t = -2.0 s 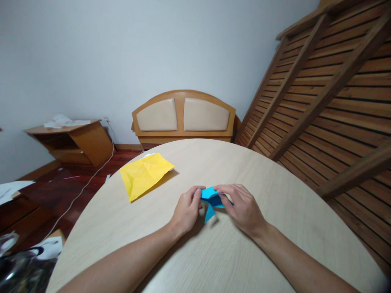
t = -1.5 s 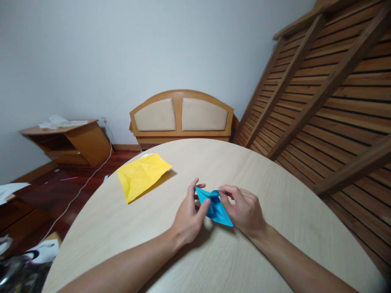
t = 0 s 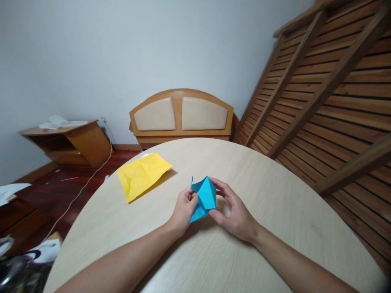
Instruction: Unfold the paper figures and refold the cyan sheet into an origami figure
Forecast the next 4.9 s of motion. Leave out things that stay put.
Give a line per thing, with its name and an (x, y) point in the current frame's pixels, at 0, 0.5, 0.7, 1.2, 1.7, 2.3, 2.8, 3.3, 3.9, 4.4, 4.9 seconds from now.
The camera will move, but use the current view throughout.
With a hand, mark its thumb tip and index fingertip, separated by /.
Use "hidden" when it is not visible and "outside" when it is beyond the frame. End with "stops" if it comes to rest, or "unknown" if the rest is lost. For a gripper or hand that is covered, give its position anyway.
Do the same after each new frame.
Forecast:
cyan origami paper: (204, 198) (213, 187) (211, 188) (205, 186) (209, 188) (212, 185) (211, 186) (212, 187) (213, 192) (214, 194) (213, 197)
left hand: (207, 192)/(206, 192) (214, 197)/(206, 195) (212, 194)/(206, 193) (217, 199)/(214, 189) (216, 202)/(216, 198) (212, 195)/(211, 190) (213, 199)/(210, 197) (199, 194)/(207, 197) (201, 195)/(210, 191) (205, 197)/(206, 191) (206, 198)/(207, 198)
right hand: (209, 210)/(209, 179) (213, 193)/(219, 171) (215, 195)/(220, 171) (212, 194)/(219, 170) (217, 188)/(216, 170) (217, 192)/(220, 172) (212, 198)/(218, 173) (218, 194)/(216, 180) (224, 196)/(218, 197) stops

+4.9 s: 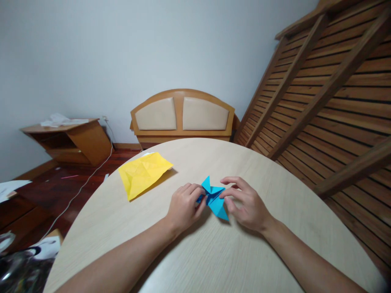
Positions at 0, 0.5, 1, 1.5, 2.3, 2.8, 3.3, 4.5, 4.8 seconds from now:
cyan origami paper: (213, 197) (213, 193) (211, 191) (214, 191) (212, 188) (212, 186) (211, 188) (207, 192) (209, 189)
left hand: (206, 198)/(208, 197) (206, 198)/(208, 199) (200, 189)/(203, 183) (206, 196)/(208, 194) (206, 193)/(202, 185) (200, 190)/(199, 187) (201, 195)/(205, 193) (203, 198)/(203, 183) (206, 196)/(201, 186)
right hand: (225, 198)/(219, 198) (220, 190)/(216, 181) (223, 189)/(219, 189) (222, 189)/(215, 183) (221, 191)/(216, 184) (223, 192)/(216, 197) (217, 200)/(212, 189) (219, 196)/(213, 193) (221, 194)/(216, 192)

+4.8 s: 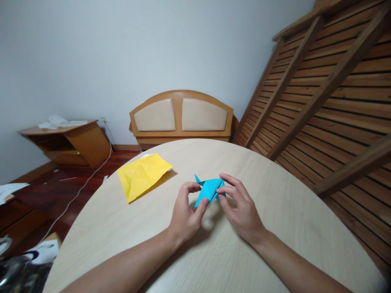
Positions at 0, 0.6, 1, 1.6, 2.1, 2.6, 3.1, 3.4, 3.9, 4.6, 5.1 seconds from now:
cyan origami paper: (209, 190) (208, 184) (213, 186) (212, 192) (211, 194) (215, 189) (214, 194) (212, 195) (217, 205) (208, 205) (210, 206)
left hand: (206, 197)/(201, 188) (205, 198)/(210, 196) (206, 203)/(217, 198) (203, 195)/(205, 195) (204, 197)/(204, 200) (200, 197)/(203, 200) (198, 200)/(204, 201) (194, 197)/(198, 199) (205, 199)/(201, 184) (200, 189)/(199, 195) (201, 192)/(203, 190)
right hand: (221, 195)/(216, 193) (215, 196)/(215, 194) (217, 190)/(218, 180) (219, 189)/(226, 174) (214, 192)/(212, 180) (219, 188)/(219, 178) (219, 199)/(217, 180) (220, 197)/(219, 179) (217, 198)/(215, 187) (215, 201)/(217, 202) (215, 201)/(209, 201)

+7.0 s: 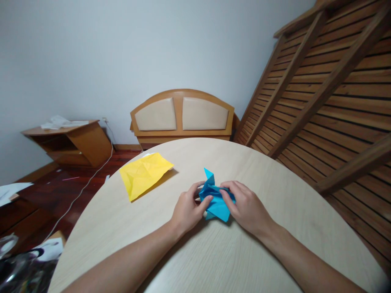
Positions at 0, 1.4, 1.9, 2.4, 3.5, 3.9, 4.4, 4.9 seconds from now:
cyan origami paper: (216, 201) (216, 198) (217, 195) (218, 194) (218, 201) (217, 209) (213, 206) (215, 203)
left hand: (211, 195)/(209, 184) (204, 186)/(208, 183) (200, 183)/(206, 194) (201, 186)/(209, 196) (203, 191)/(213, 183) (208, 194)/(214, 186) (204, 193)/(213, 189) (210, 195)/(213, 183)
right hand: (222, 190)/(219, 190) (217, 190)/(212, 191) (215, 195)/(215, 184) (217, 195)/(218, 187) (224, 209)/(219, 206) (224, 216)/(219, 216) (221, 217)/(216, 219) (219, 211)/(206, 196)

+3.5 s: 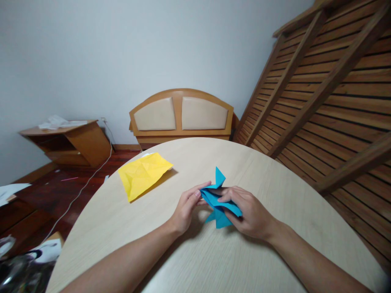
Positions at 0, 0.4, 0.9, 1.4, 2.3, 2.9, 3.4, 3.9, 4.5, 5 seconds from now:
cyan origami paper: (218, 201) (217, 209) (213, 207) (215, 203) (221, 204) (212, 205) (207, 204) (206, 200) (211, 200) (215, 193)
left hand: (203, 192)/(212, 184) (207, 194)/(213, 186) (204, 193)/(212, 189) (210, 195)/(213, 183) (214, 204)/(216, 184) (202, 195)/(212, 193) (199, 188)/(207, 186) (195, 188)/(201, 193) (198, 187)/(200, 195) (197, 184)/(201, 192)
right hand: (223, 209)/(218, 206) (224, 216)/(219, 216) (221, 217)/(216, 219) (218, 212)/(205, 196) (219, 198)/(212, 196) (213, 206)/(208, 203) (219, 210)/(205, 201) (215, 204)/(207, 199) (217, 190)/(215, 197) (223, 185)/(224, 197)

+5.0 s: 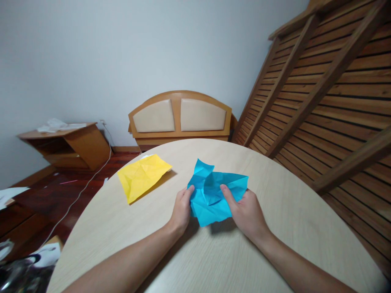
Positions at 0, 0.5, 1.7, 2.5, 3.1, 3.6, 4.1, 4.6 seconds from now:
cyan origami paper: (213, 194) (215, 186) (204, 191) (204, 192) (221, 209) (224, 202) (197, 170) (143, 162)
left hand: (196, 185)/(200, 192) (194, 186)/(196, 192) (196, 184)/(192, 199) (189, 180)/(190, 177) (202, 202)/(204, 188) unknown

